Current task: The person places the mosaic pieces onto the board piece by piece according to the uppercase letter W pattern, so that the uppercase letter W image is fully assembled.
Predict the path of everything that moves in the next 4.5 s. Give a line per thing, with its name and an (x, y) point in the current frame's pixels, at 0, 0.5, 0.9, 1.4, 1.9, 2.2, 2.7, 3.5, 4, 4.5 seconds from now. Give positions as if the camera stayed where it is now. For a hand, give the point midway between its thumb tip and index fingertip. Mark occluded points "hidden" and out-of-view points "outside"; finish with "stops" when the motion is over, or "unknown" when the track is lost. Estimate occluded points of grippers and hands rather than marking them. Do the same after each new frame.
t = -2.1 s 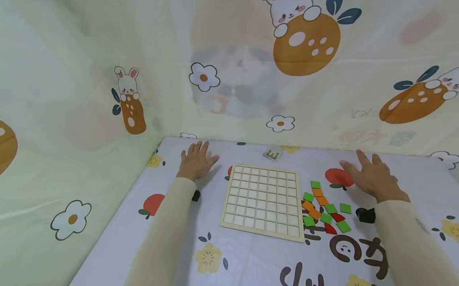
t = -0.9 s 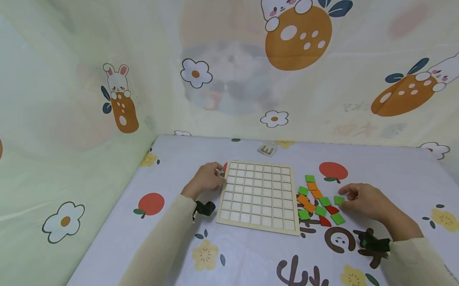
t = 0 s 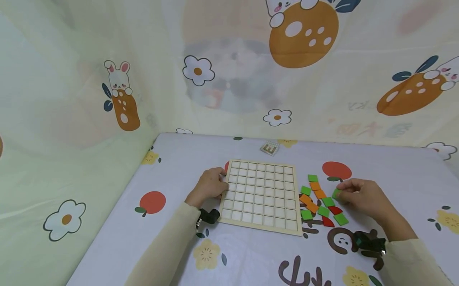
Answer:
green square tile: (336, 194) (336, 192) (331, 188) (302, 182) (286, 182) (282, 182) stops
right hand: (339, 190) (340, 191) (334, 189) (306, 183) (290, 182) (286, 183) stops

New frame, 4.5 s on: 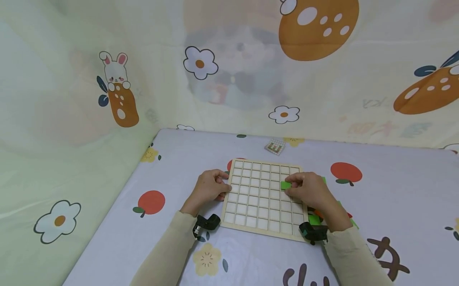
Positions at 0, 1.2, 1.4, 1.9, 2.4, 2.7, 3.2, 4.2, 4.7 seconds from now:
orange square tile: (322, 188) (322, 188) (322, 188) (322, 188) (321, 187) (320, 187) (321, 184) (301, 185) (291, 189)
right hand: (290, 185) (310, 174) (319, 178) (326, 187) (327, 189) (324, 183) (325, 184) (306, 187) (296, 191)

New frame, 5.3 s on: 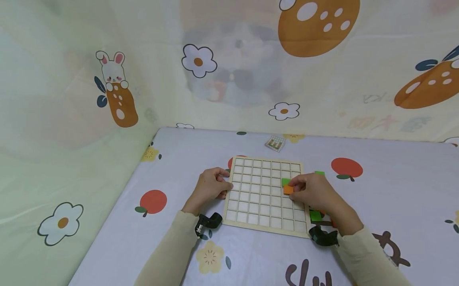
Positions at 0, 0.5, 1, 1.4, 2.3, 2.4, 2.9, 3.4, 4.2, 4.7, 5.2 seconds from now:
green square tile: (313, 189) (313, 189) (313, 189) (313, 189) (313, 189) (313, 189) (313, 189) (313, 189) (310, 187) (303, 186) (303, 185)
right hand: (294, 191) (293, 192) (293, 192) (292, 192) (301, 185) (306, 185) (317, 187) (315, 189) (313, 183) (311, 185) (307, 187)

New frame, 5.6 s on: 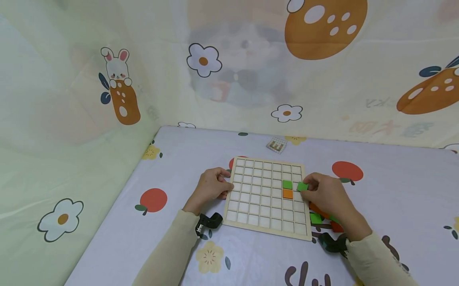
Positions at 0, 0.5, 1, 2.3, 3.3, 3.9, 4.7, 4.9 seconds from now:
green square tile: (303, 187) (301, 187) (302, 189) (289, 203) stops
right hand: (307, 188) (306, 184) (306, 190) (294, 202) stops

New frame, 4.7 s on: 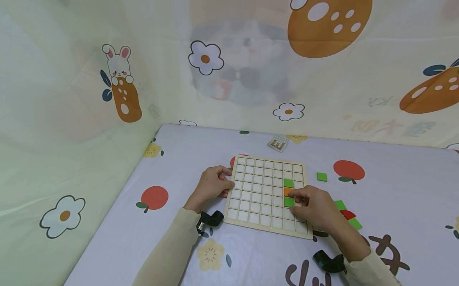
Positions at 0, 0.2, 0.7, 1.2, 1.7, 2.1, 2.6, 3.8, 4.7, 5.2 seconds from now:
red quarter-circle tile: (348, 214) (348, 214) (348, 214) (348, 214) (348, 214) (347, 215) (340, 218) (333, 214) (327, 212) (305, 211)
right hand: (294, 201) (295, 201) (320, 204) (352, 212) (352, 215) (351, 216) (345, 217) (332, 214) (327, 212) (306, 211)

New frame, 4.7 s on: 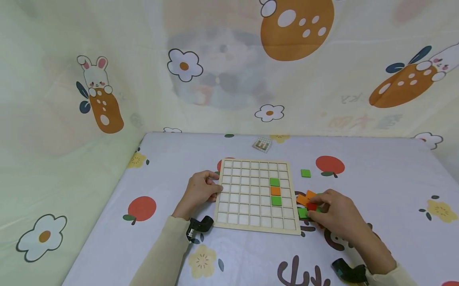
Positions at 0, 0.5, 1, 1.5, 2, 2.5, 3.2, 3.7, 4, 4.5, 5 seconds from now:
red quarter-circle tile: (312, 207) (292, 208) (280, 209) (277, 210) stops
right hand: (312, 207) (293, 207) (282, 209) (279, 210) (278, 209) (278, 209) (278, 208) (284, 206) (302, 200) (316, 174) (310, 173)

